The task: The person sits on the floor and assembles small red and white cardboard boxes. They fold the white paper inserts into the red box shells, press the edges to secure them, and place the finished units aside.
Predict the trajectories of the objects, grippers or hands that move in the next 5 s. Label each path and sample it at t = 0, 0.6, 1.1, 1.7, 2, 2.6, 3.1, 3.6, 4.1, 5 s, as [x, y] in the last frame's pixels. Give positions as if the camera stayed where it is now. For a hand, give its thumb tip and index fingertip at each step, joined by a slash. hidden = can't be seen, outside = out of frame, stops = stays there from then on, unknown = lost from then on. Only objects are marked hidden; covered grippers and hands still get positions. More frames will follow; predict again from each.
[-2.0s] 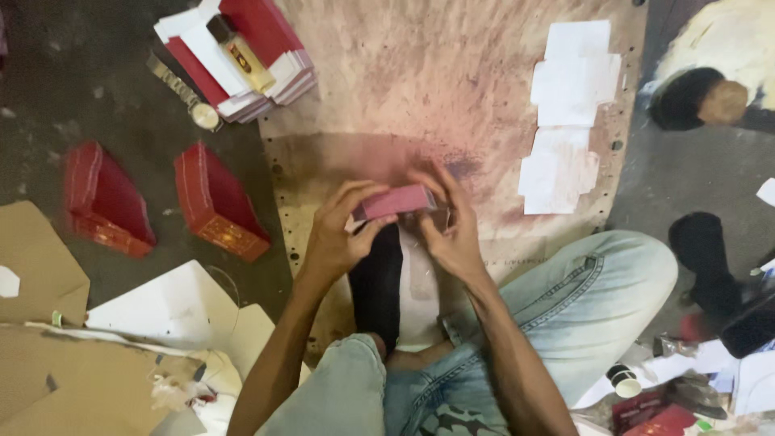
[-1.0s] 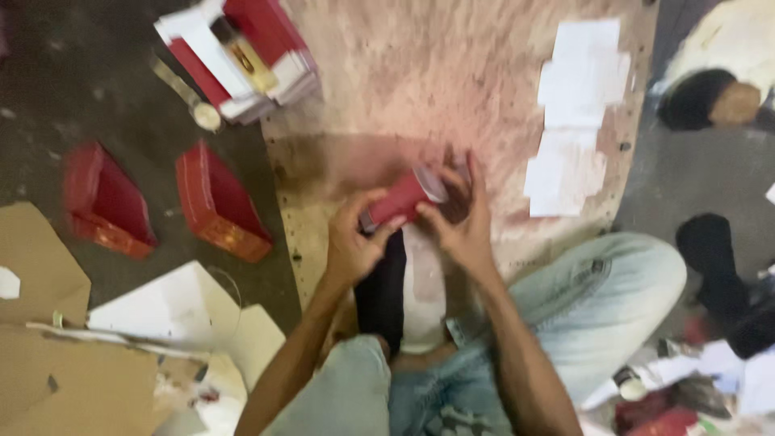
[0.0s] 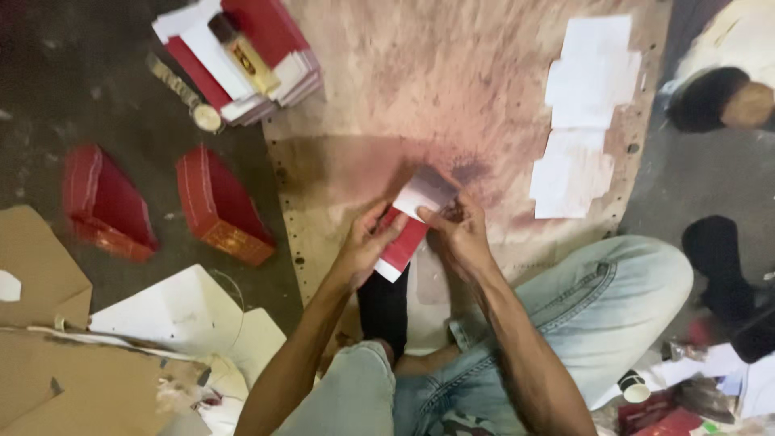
stack of narrow red and white box blanks: [412, 222] [413, 160] [465, 132] [508, 108] [526, 86] [520, 94] [526, 91] [487, 104] [517, 97] [519, 95]
round black brush with wooden knob: [724, 101] [724, 101] [724, 101] [724, 101] [724, 101] outside [705, 126] [538, 89] [623, 81] [587, 128]
left hand: [405, 211]/[411, 192] [370, 195]/[383, 161] [432, 144]/[446, 112] [492, 106]/[471, 82] [491, 105]/[526, 76] [502, 124]/[523, 96] [512, 125]/[521, 46] [497, 126]/[500, 43] [507, 119]/[508, 48] [506, 122]/[508, 45]
right hand: [411, 205]/[416, 171] [427, 148]/[442, 92] [477, 163]/[492, 120] [476, 120]/[561, 57] [470, 89]/[582, 27] outside [682, 102]/[723, 81] [543, 103]/[588, 68] [592, 72]/[633, 27] [547, 108]/[586, 78]

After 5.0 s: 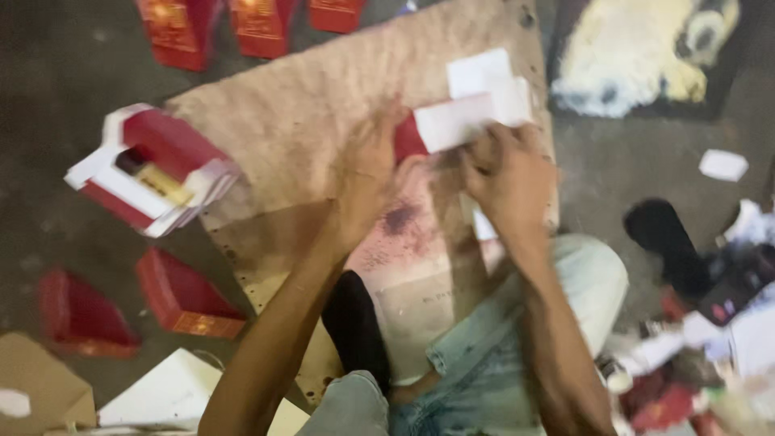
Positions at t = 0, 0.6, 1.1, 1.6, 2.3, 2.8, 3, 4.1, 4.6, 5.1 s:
stack of narrow red and white box blanks: [426, 130] [419, 128] [422, 128] [401, 138] [426, 126] [414, 165] [422, 129] [461, 117] outside outside
stack of narrow red and white box blanks: hidden hidden hidden hidden hidden hidden [493, 136] [607, 106] [380, 86] outside
round black brush with wooden knob: [490, 151] [508, 113] [533, 103] [435, 105] [616, 81] [612, 75] stops
left hand: [422, 156]/[398, 92] [411, 162]/[441, 137] [412, 162]/[443, 136] [423, 156]/[395, 86] [404, 148]/[409, 125] [408, 169]/[380, 117] [364, 174]/[339, 137] [422, 136]/[423, 106] outside [108, 120]/outside
right hand: [449, 141]/[474, 108] [490, 99]/[513, 63] [503, 85]/[539, 49] [435, 86]/[465, 46] [569, 111]/[641, 63] [426, 170]/[455, 122] [504, 147]/[506, 142] [614, 115]/[619, 122] unknown

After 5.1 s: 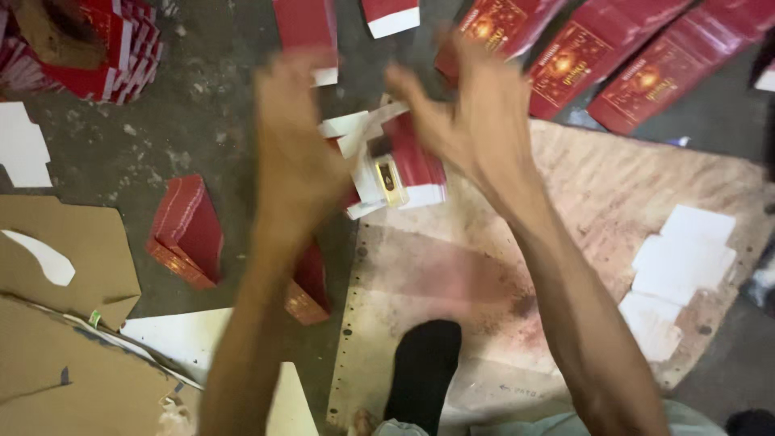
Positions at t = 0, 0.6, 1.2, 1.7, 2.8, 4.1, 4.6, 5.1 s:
stack of wide red box blanks with white flaps: hidden [561, 250] [496, 304] [494, 313] [476, 301] [550, 313] [557, 311] [560, 300]
left hand: [377, 103]/[320, 40] [428, 204]/[388, 154] [481, 304]/[495, 277] [477, 301]/[478, 273] [480, 309]/[477, 295] [525, 317]/[525, 291] [527, 325]/[528, 273] [508, 333]/[547, 331]
right hand: [357, 27]/outside [566, 235]/[608, 199] [499, 305]/[557, 275] [496, 306]/[529, 297] [507, 320]/[511, 319] [549, 327]/[600, 334] [553, 321]/[597, 316] [553, 312]/[617, 290]

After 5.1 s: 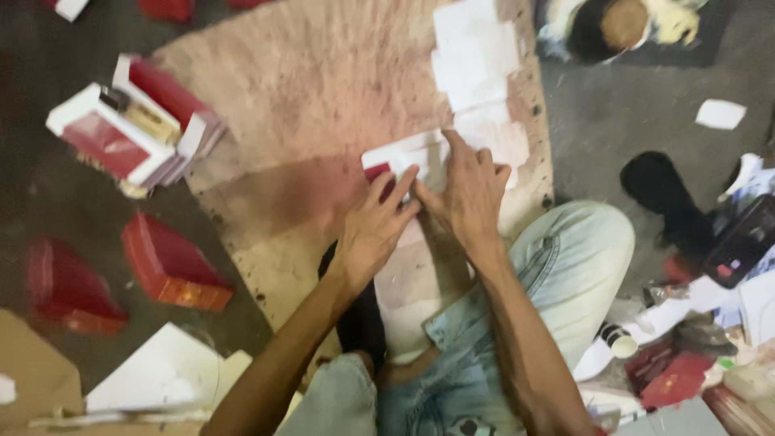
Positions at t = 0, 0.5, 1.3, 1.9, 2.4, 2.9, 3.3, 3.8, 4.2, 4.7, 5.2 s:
round black brush with wooden knob: [612, 27] [667, 22] [601, 95] [451, 197] [495, 176] [473, 173] [499, 166] [481, 173] [434, 165] [458, 186] [580, 46]
stack of wide red box blanks with white flaps: [414, 163] [431, 172] [434, 167] [425, 163] [431, 169] [428, 170] [430, 166] [426, 170] [408, 171] [421, 167] [423, 169]
left hand: [393, 220]/[420, 198] [413, 215]/[421, 199] [433, 203]/[413, 149] [422, 204]/[394, 138] [406, 203]/[439, 175] [408, 202]/[442, 172] [411, 191]/[444, 173] [406, 203]/[436, 176] [415, 210]/[404, 145] [413, 204]/[399, 151] [402, 191]/[410, 182]
right hand: [417, 178]/[450, 125] outside [559, 82]/[585, 49] [433, 194]/[449, 164] [474, 166]/[487, 136] [464, 180]/[487, 150] [483, 162]/[500, 130] [487, 168]/[525, 149] [431, 163]/[465, 132] [443, 184]/[479, 159] [439, 176]/[430, 138]

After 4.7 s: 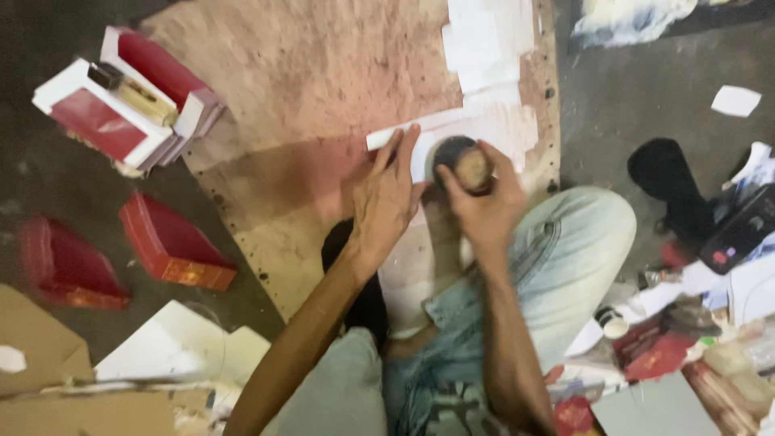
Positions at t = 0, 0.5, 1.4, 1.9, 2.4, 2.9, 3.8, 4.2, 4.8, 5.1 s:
round black brush with wooden knob: [465, 166] [607, 16] stops
stack of wide red box blanks with white flaps: [427, 145] [430, 148] [435, 161] [364, 236] [365, 213] [366, 208] [337, 201] [338, 190] [357, 209] [329, 194]
left hand: [418, 184]/[405, 128] [407, 170]/[416, 161] [410, 154]/[426, 119] [372, 239]/[373, 215] [342, 255]/[337, 213] [327, 226]/[307, 202] [361, 243]/[351, 219] [361, 224]/[344, 206] [349, 234]/[335, 209] [331, 227]/[321, 206]
right hand: [450, 165]/[489, 139] [446, 156]/[439, 116] [437, 209]/[487, 172] [401, 234]/[399, 226] [365, 222]/[374, 211] [412, 196]/[409, 195] [374, 223]/[373, 212] [377, 189]/[382, 170] [384, 213]/[383, 197] [376, 197]/[378, 179]

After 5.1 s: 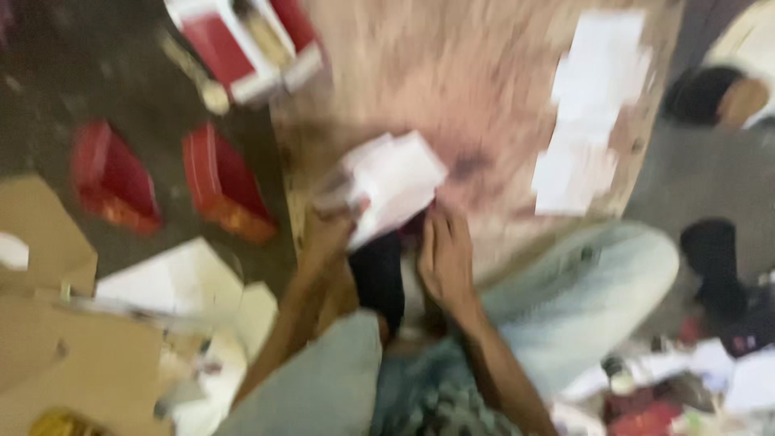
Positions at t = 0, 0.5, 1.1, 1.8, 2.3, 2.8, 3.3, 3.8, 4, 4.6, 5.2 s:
stack of wide red box blanks with white flaps: [385, 188] [394, 202] [380, 188] [396, 203] [385, 189] [381, 187] [373, 189] [379, 187] [382, 187] [397, 219] [374, 191]
left hand: [379, 219]/[372, 197] [383, 221]/[375, 199] [381, 220]/[373, 196] [385, 220]/[379, 196] [374, 216]/[365, 190] [359, 209]/[355, 185] [358, 233]/[355, 208] [383, 228]/[360, 197] [375, 216]/[357, 188] [382, 220]/[372, 195] [368, 208]/[366, 196]
right hand: [434, 203]/[438, 186] [440, 226]/[439, 214] [439, 220]/[435, 207] [437, 221]/[432, 204] [433, 222]/[433, 204] [431, 227]/[436, 211] [440, 311]/[430, 284] [432, 223]/[430, 210] [436, 223]/[432, 208] [431, 226]/[431, 208] [428, 224]/[429, 206]

